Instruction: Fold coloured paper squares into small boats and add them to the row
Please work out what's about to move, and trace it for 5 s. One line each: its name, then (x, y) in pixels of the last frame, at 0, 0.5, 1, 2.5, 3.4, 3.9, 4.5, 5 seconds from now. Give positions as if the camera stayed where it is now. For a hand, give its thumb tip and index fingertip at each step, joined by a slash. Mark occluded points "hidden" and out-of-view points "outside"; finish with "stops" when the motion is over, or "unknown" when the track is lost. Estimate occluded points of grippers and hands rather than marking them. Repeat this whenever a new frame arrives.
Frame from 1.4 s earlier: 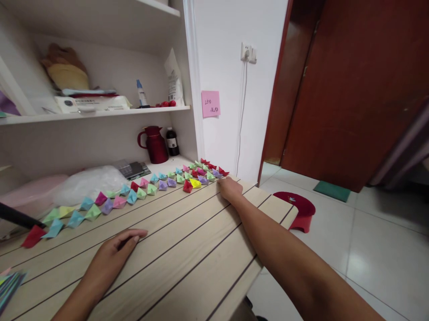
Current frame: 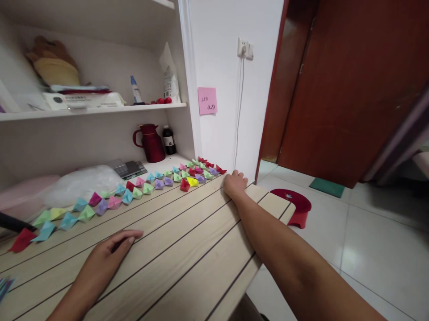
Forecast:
right hand: (230, 181)/(228, 181) (227, 181)/(226, 179) (226, 181)/(225, 179) (226, 182)/(225, 180) (225, 181)/(224, 179) (224, 184)/(223, 182) (191, 206)/(189, 205) (185, 204)/(184, 200)

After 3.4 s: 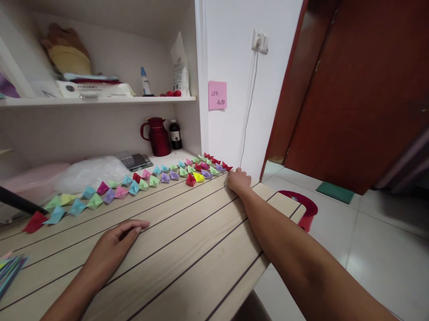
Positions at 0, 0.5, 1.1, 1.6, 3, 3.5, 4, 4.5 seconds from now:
left hand: (143, 227)/(148, 226) (141, 226)/(147, 225) (135, 227)/(143, 225) (136, 228)/(143, 225) (134, 230)/(143, 228) (136, 239)/(142, 230) outside outside
right hand: (232, 178)/(231, 176) (231, 181)/(229, 179) (197, 200)/(194, 199) (190, 197)/(189, 194) (147, 241)/(141, 234) (145, 242)/(141, 242) (144, 245)/(139, 244) (143, 247)/(137, 246)

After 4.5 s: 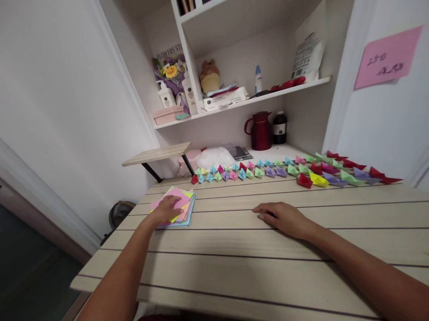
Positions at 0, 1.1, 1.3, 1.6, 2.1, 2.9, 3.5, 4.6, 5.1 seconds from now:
pink paper square: (174, 200) (253, 200) (266, 202) (257, 203) (267, 225) (269, 208) (262, 195) (265, 201) (269, 203)
left hand: (183, 210)/(181, 200) (235, 189)/(235, 187) (253, 195)/(250, 192) (240, 198)/(239, 194) (265, 209)/(263, 206) (269, 207)/(265, 202) (240, 200)/(236, 198) (257, 219)/(262, 209) (257, 220)/(268, 211)
right hand: (262, 215)/(254, 212) (266, 194)/(258, 188) (276, 182)/(263, 190) (275, 191)/(268, 187) (272, 218)/(265, 178) (273, 193)/(278, 195) (274, 192)/(279, 193) (276, 201)/(281, 201) (287, 213)/(274, 203)

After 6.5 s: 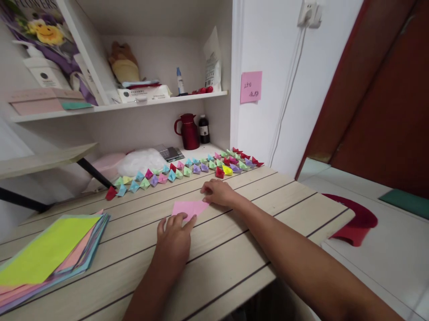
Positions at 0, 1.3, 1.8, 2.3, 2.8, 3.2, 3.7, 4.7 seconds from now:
pink paper square: (190, 210) (178, 211) (180, 204) (196, 210) (198, 214) (203, 212) (195, 212) (187, 215)
left hand: (183, 234)/(196, 218) (185, 221)/(187, 214) (169, 208)/(171, 214) (168, 210)/(173, 217) (175, 239)/(197, 216) (179, 244)/(198, 221) (181, 232)/(193, 225) (170, 246)/(192, 227)
right hand: (203, 201)/(203, 195) (185, 207)/(194, 214) (191, 185)/(185, 181) (185, 214)/(190, 207) (198, 212)/(193, 200) (198, 203)/(197, 195) (213, 206)/(193, 207) (193, 210)/(199, 205)

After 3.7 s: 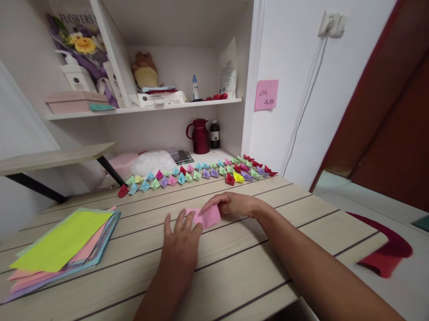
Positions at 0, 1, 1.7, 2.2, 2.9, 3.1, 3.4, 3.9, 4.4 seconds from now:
pink paper square: (205, 217) (196, 219) (200, 217) (200, 222) (195, 211) (194, 206) (188, 204) (191, 203) (183, 206)
left hand: (190, 236)/(201, 230) (178, 249)/(200, 232) (178, 246)/(204, 230) (182, 249)/(206, 234) (183, 227)/(197, 213) (186, 217)/(175, 198) (185, 213)/(178, 206) (182, 211)/(181, 212) (178, 211)/(176, 220)
right hand: (224, 212)/(203, 212) (202, 215)/(208, 210) (217, 195)/(217, 194) (204, 204)/(205, 205) (197, 215)/(206, 211) (193, 209)/(204, 207) (188, 211)/(199, 208) (190, 208)/(201, 207) (209, 184)/(199, 185)

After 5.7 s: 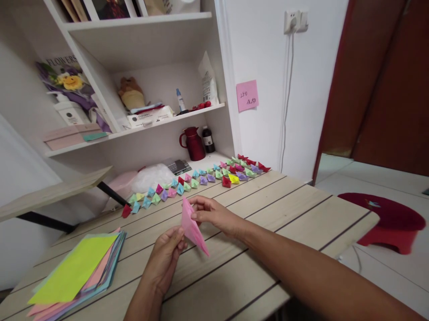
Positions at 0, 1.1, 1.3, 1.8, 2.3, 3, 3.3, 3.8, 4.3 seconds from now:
pink paper square: (192, 227) (199, 235) (199, 234) (200, 234) (201, 231) stops
left hand: (185, 228)/(186, 239) (185, 230)/(188, 223) (184, 233)/(190, 225) (186, 237)/(193, 225) (189, 239)/(193, 230) (190, 239)/(191, 230) stops
right hand: (191, 218)/(185, 208) (204, 228)/(199, 223) (205, 228)/(200, 223) (205, 229)/(202, 224) (200, 228)/(197, 220) (199, 223)/(204, 223) (197, 224)/(203, 224) (200, 223)/(205, 222) (199, 225)/(204, 220)

